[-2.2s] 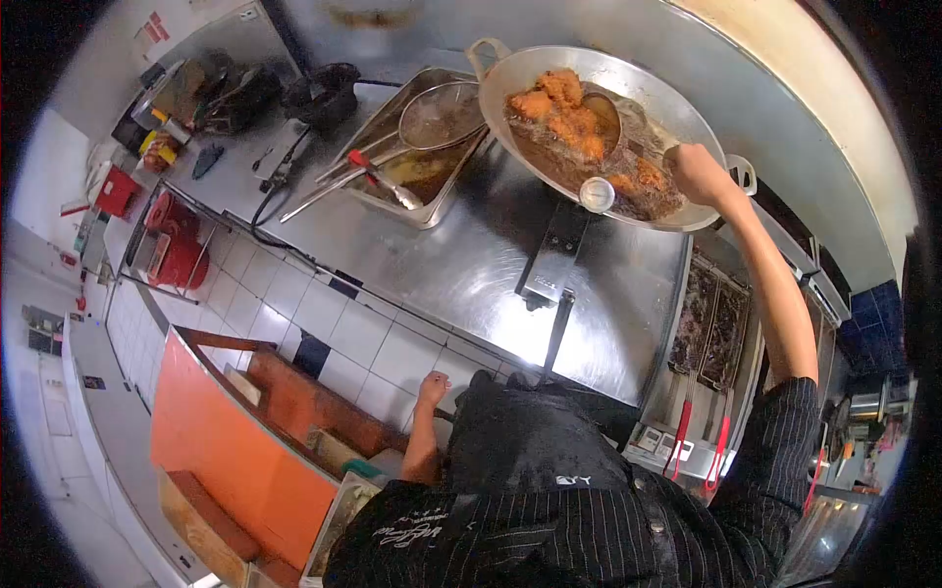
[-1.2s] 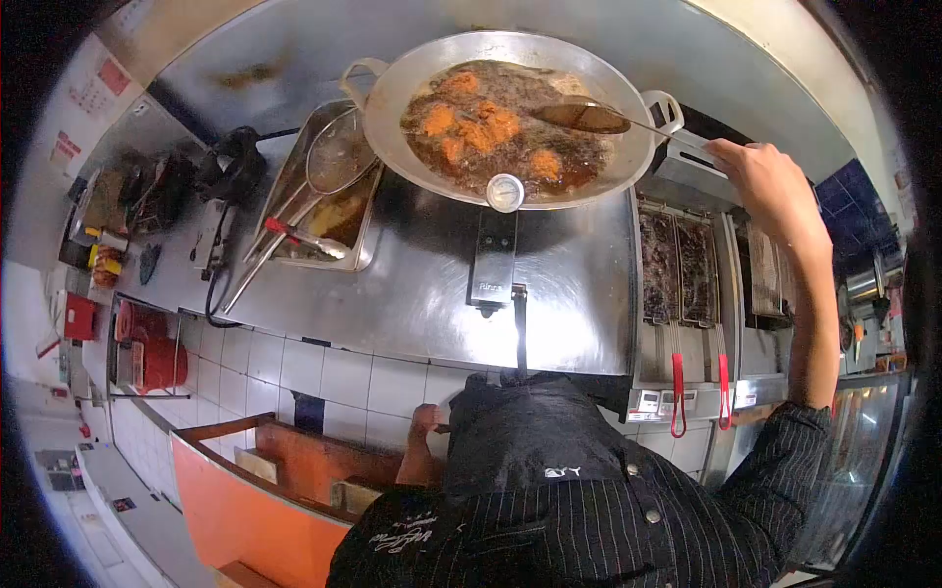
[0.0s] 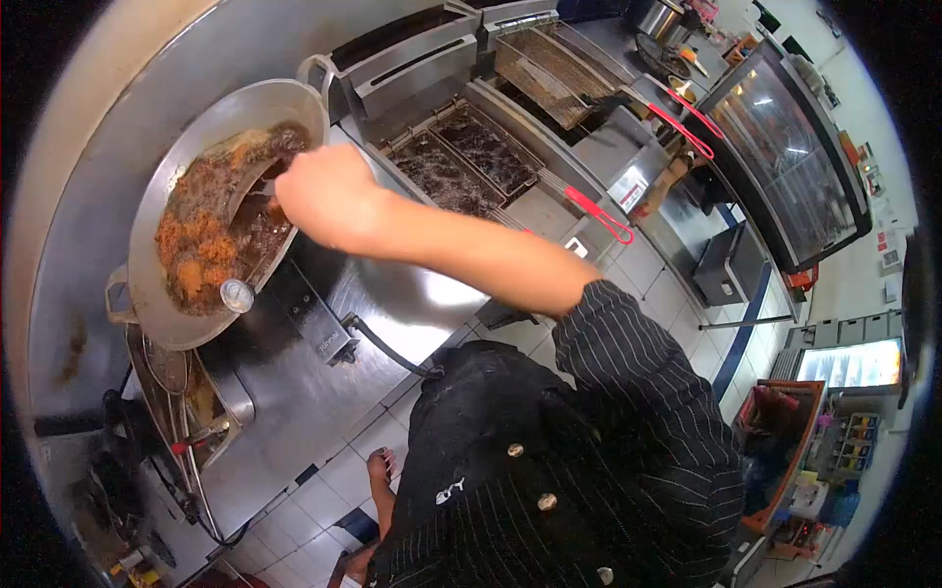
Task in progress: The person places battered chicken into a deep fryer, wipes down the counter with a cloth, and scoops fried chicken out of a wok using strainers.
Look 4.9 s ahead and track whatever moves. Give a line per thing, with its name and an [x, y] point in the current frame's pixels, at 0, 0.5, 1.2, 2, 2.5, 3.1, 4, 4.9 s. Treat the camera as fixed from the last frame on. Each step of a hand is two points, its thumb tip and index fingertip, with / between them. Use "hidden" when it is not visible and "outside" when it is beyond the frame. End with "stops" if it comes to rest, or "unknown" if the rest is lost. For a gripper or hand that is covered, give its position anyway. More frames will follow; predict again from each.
long-handled metal skimmer: [259, 191] [311, 193] hidden hidden hidden hidden hidden hidden
left hand: [385, 443]/[388, 442] [392, 437]/[396, 437] [683, 253]/[670, 251] [834, 133]/[837, 127] [844, 203]/[843, 206] [792, 330]/[788, 332] [792, 369]/[788, 369] [786, 337]/[785, 337]
right hand: [310, 202]/[314, 200] [389, 237]/[390, 198] [742, 259]/[731, 244] [773, 294]/[769, 295] [809, 335]/[806, 336] [780, 424]/[781, 423] [769, 434]/[765, 434] [801, 389]/[799, 390]

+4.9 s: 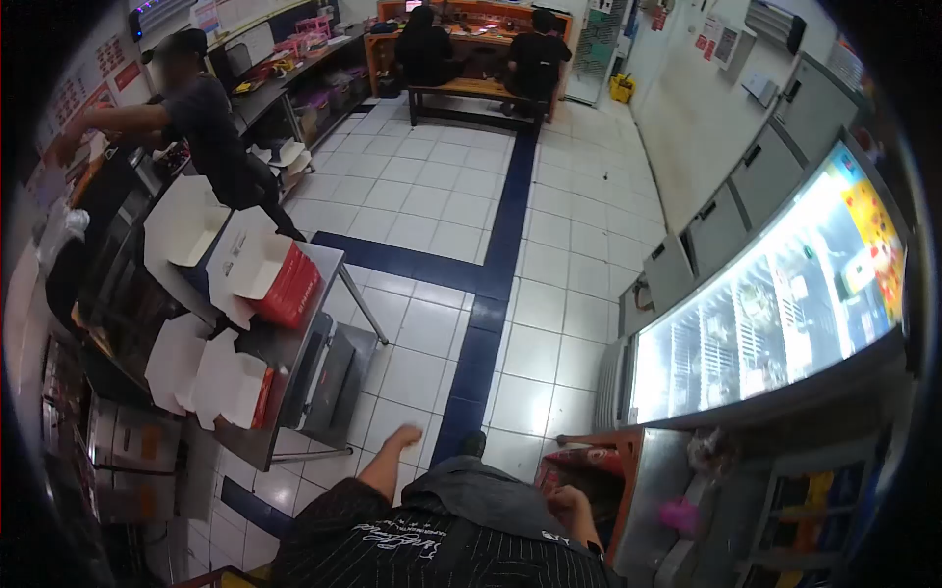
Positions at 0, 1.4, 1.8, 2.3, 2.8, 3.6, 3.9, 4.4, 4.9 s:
left hand: [416, 437]/[414, 438] [489, 180]/[491, 194] [482, 121]/[484, 132] [482, 143]/[488, 151] [436, 112]/[442, 119] [381, 92]/[383, 95] [365, 90]/[367, 94] [339, 86]/[340, 89] [337, 77]/[338, 80]
right hand: [548, 498]/[547, 500] [587, 163]/[586, 162] [574, 129]/[571, 129] [543, 114]/[542, 118] [464, 80]/[463, 85] [405, 74]/[406, 78] [386, 61]/[387, 65] [400, 74]/[400, 77] [375, 63]/[376, 69]

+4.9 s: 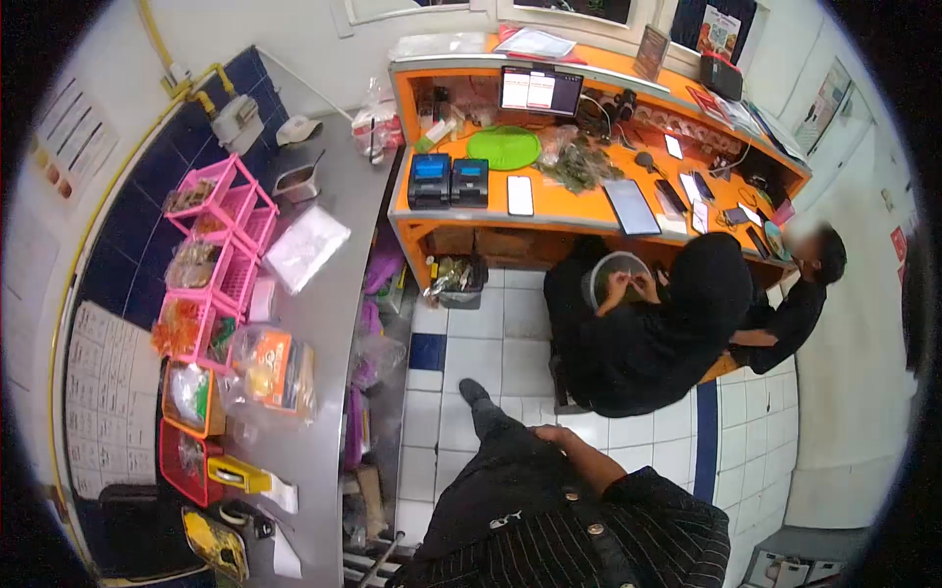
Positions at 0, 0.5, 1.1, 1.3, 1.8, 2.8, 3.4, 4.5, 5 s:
left hand: [433, 504]/[436, 505] [414, 413]/[416, 417] [410, 416]/[412, 422] [411, 418]/[413, 423] [413, 427]/[416, 434] [404, 431]/[406, 437] [437, 503]/[436, 503] [589, 576]/[585, 571] outside
right hand: [522, 429]/[523, 434] [484, 346]/[487, 355] [503, 361]/[504, 370] [505, 369]/[506, 376] [505, 367]/[506, 373] [481, 386]/[482, 390] [479, 414]/[478, 413] outside outside

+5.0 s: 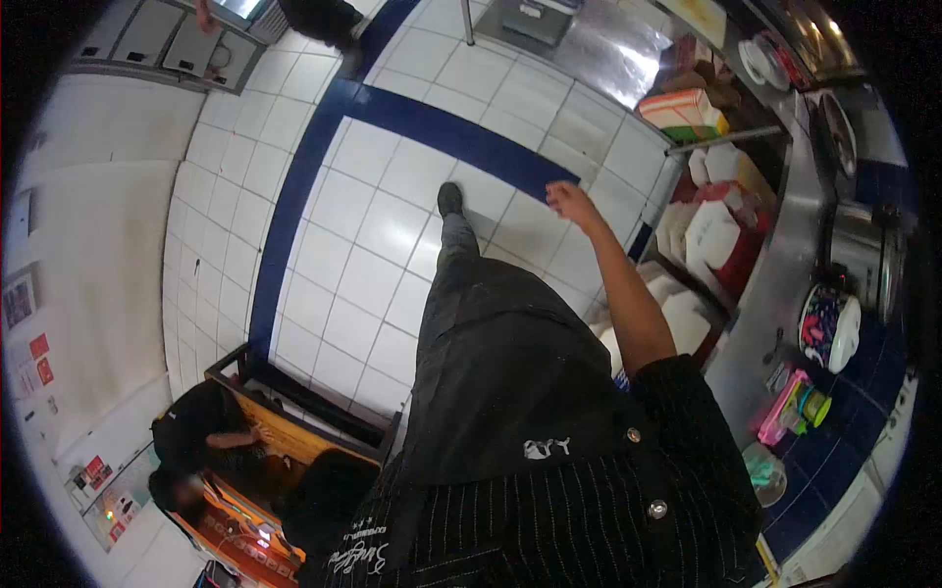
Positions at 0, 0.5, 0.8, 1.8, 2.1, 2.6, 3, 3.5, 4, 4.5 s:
left hand: [391, 365]/[398, 362] [322, 75]/[328, 75] outside outside outside outside unknown
right hand: [551, 186]/[548, 187] [567, 186]/[562, 195] [518, 36]/[515, 46] outside outside unknown

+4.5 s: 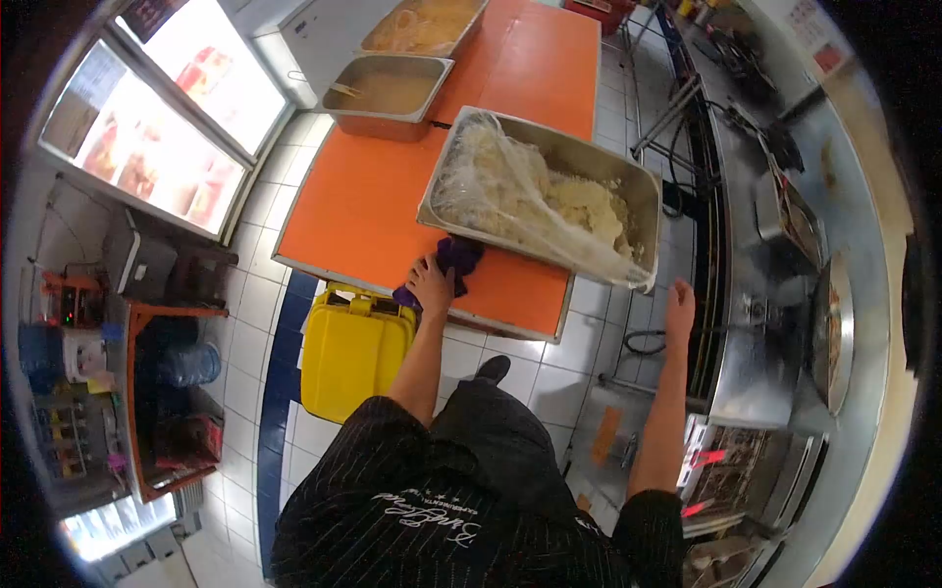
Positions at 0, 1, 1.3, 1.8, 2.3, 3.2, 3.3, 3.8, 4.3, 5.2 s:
purple cloth: [447, 265] [408, 211] [353, 307] [556, 261] [773, 398] [734, 362] [736, 355] [755, 281] [686, 325] [748, 343]
steel tray of battered chicken with plastic wrap: [542, 196] [516, 206] [499, 185] [501, 129] [501, 129] [501, 129] [501, 129] hidden hidden hidden
left hand: [449, 267]/[429, 251] [408, 212]/[407, 206] [352, 306]/[349, 295] [543, 286]/[541, 280] [678, 298]/[673, 302] [723, 275]/[713, 277] [723, 268]/[714, 271] [719, 200]/[711, 203] [718, 210]/[710, 212] [707, 234]/[699, 236]
right hand: [672, 283]/[674, 279] [518, 304]/[520, 304] [444, 275]/[453, 276] [570, 294]/[551, 275] [768, 395]/[772, 403] [738, 363]/[742, 357] [742, 354]/[744, 353] [752, 268]/[761, 275] [705, 326]/[701, 334] [754, 349]/[759, 349]

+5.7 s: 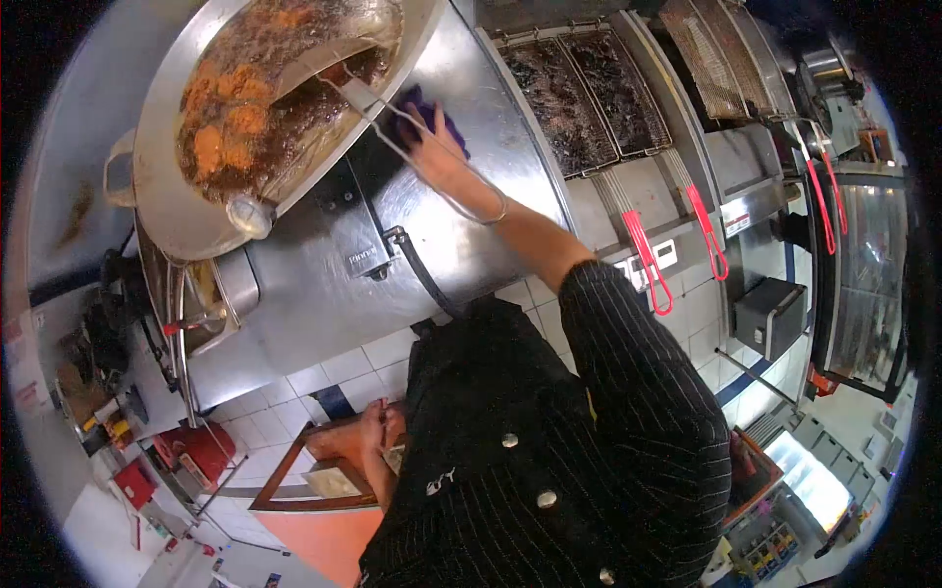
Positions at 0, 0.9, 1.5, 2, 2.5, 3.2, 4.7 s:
purple cloth: [424, 123] [437, 305] [261, 266] [309, 285] [363, 342] [236, 356] [304, 302]
left hand: [376, 399]/[385, 397] [351, 383]/[360, 377] [323, 429]/[329, 422] [317, 427]/[325, 423] [300, 406]/[306, 403] [318, 444]/[327, 438] [300, 410]/[309, 405]
right hand: [415, 146]/[406, 119] [455, 322]/[448, 297] [257, 282]/[248, 258] [295, 283]/[308, 259] [362, 343]/[369, 333] [231, 374]/[222, 348] [304, 321]/[304, 295]

